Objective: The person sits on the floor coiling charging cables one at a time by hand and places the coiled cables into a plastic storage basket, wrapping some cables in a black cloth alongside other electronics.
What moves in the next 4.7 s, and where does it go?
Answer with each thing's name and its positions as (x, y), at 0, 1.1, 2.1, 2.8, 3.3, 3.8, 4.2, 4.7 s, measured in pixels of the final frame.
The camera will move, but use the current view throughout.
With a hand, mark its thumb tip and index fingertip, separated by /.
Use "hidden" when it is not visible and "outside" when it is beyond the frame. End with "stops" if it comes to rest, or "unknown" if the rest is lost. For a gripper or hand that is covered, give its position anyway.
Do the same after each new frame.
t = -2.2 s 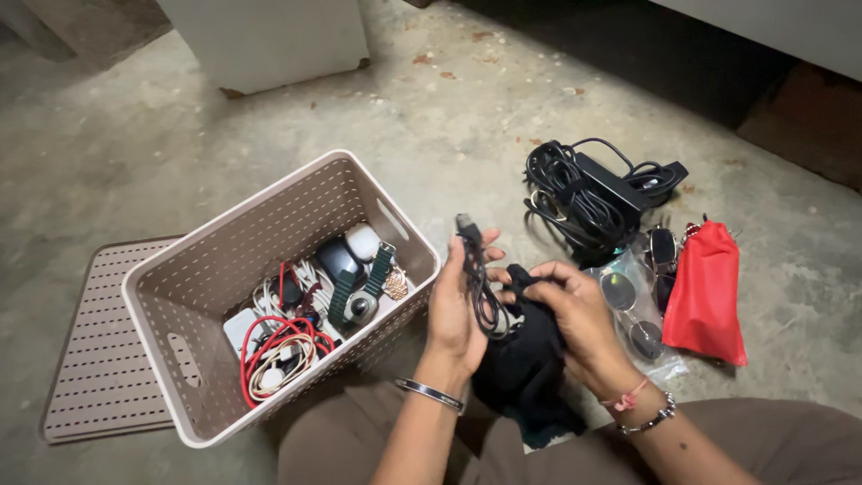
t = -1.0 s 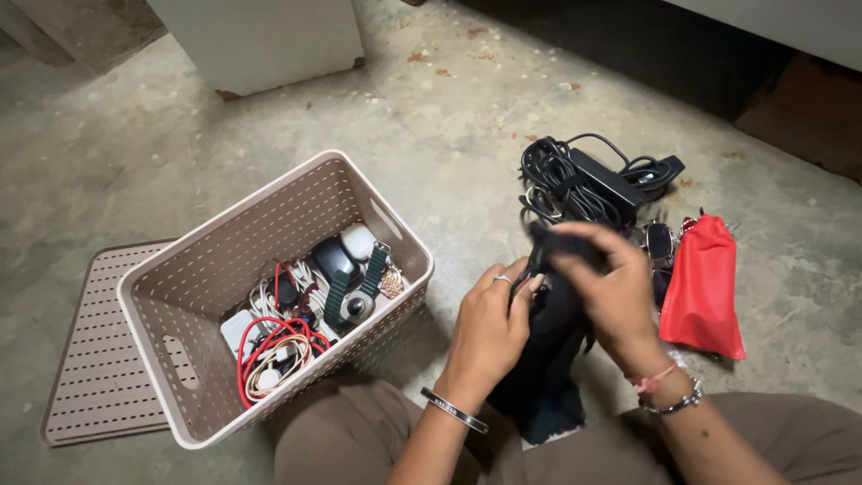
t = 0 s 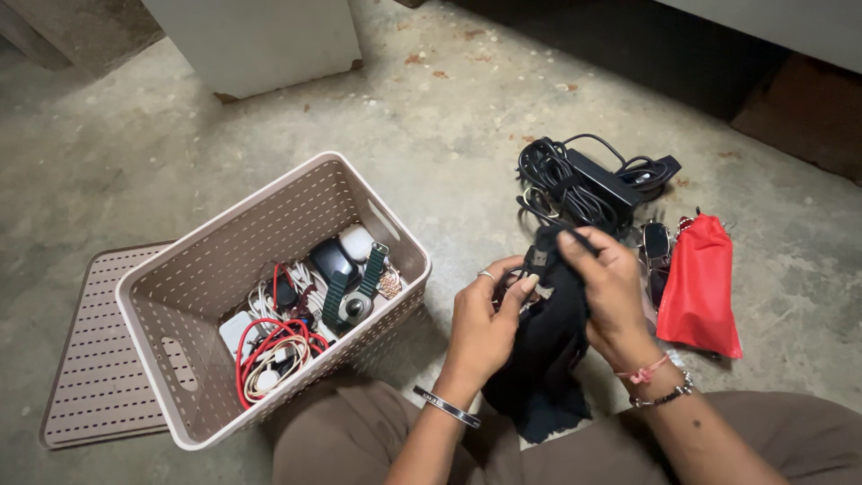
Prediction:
black USB cable: (519, 282) (505, 282) (510, 278) (516, 281) (498, 275) (498, 272) (502, 274) (508, 276)
left hand: (532, 282)/(529, 263) (522, 278)/(519, 270) (520, 279)/(520, 265) (528, 278)/(525, 276) (513, 270)/(509, 269) (506, 268)/(507, 260) (501, 280)/(506, 252) (503, 284)/(513, 254)
right hand: (562, 243)/(554, 242) (536, 268)/(528, 245) (557, 253)/(525, 260) (550, 250)/(552, 253) (550, 260)/(555, 261) (538, 272)/(535, 261) (536, 280)/(535, 266) (538, 273)/(539, 263)

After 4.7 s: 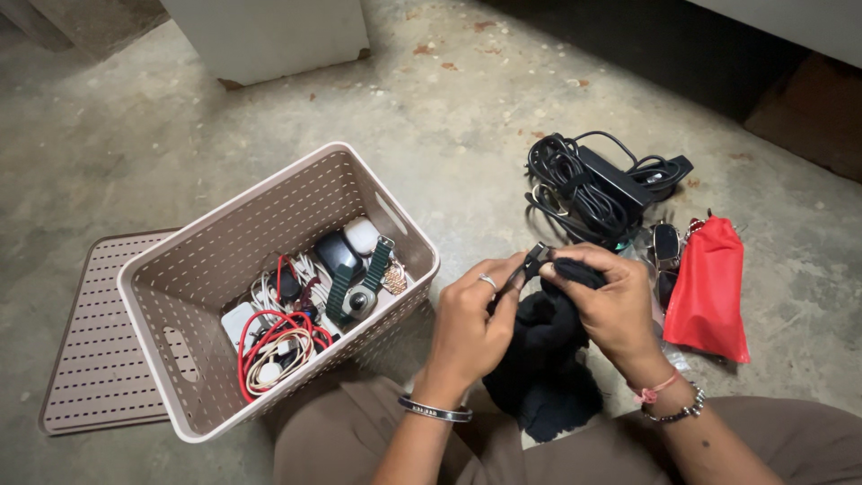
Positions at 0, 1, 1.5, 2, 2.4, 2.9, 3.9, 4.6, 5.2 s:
black USB cable: (517, 275) (511, 281) (518, 279) (512, 268) (443, 286) (257, 309) (267, 242) (260, 267) (255, 288)
black cloth: (543, 354) (545, 355) (545, 354) (545, 354) (538, 363) (529, 368) (521, 363) (520, 364) (535, 363)
left hand: (513, 283)/(525, 253) (524, 277)/(528, 255) (521, 279)/(531, 248) (517, 283)/(517, 252) (452, 279)/(441, 255) (279, 303)/(236, 288) (250, 251)/(254, 252) (283, 268)/(284, 271) (317, 240)/(320, 206)
right hand: (548, 273)/(549, 262) (542, 279)/(536, 263) (548, 270)/(541, 256) (554, 252)/(542, 246) (529, 271)/(519, 257) (514, 280)/(505, 264) (510, 289)/(504, 280) (510, 292)/(503, 281) (556, 296)/(550, 274)

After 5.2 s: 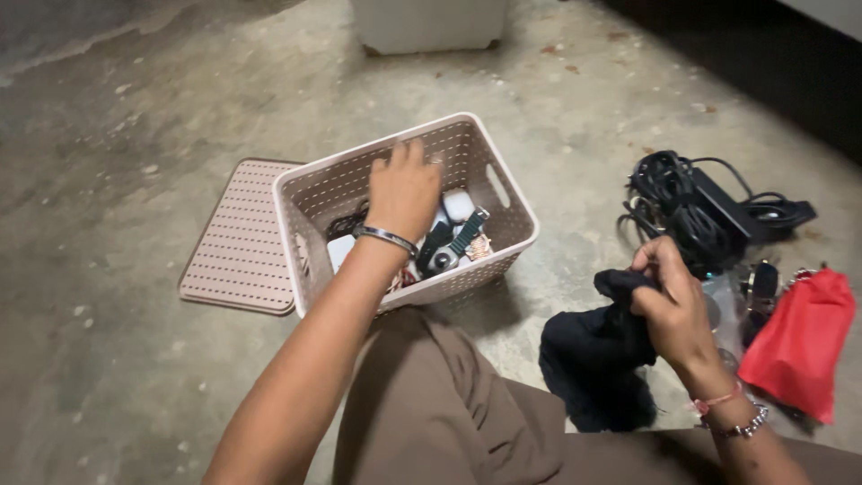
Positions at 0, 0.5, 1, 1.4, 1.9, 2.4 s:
black cloth: (599, 350) (721, 374) (747, 367) (754, 358) (752, 365) (717, 362)
white charger with cream cable: (642, 213) (642, 213) (659, 221) (677, 212) (704, 198) (860, 225)
left hand: (425, 188)/(435, 159) (599, 250)/(614, 242) (653, 231)/(655, 226) (654, 235)/(649, 223) (720, 163)/(713, 158) (858, 215)/outside
right hand: (638, 293)/(638, 271) (803, 290)/(799, 275) (835, 286)/(832, 269) (835, 286)/(828, 270) (830, 284)/(819, 267) (741, 259)/(791, 222)

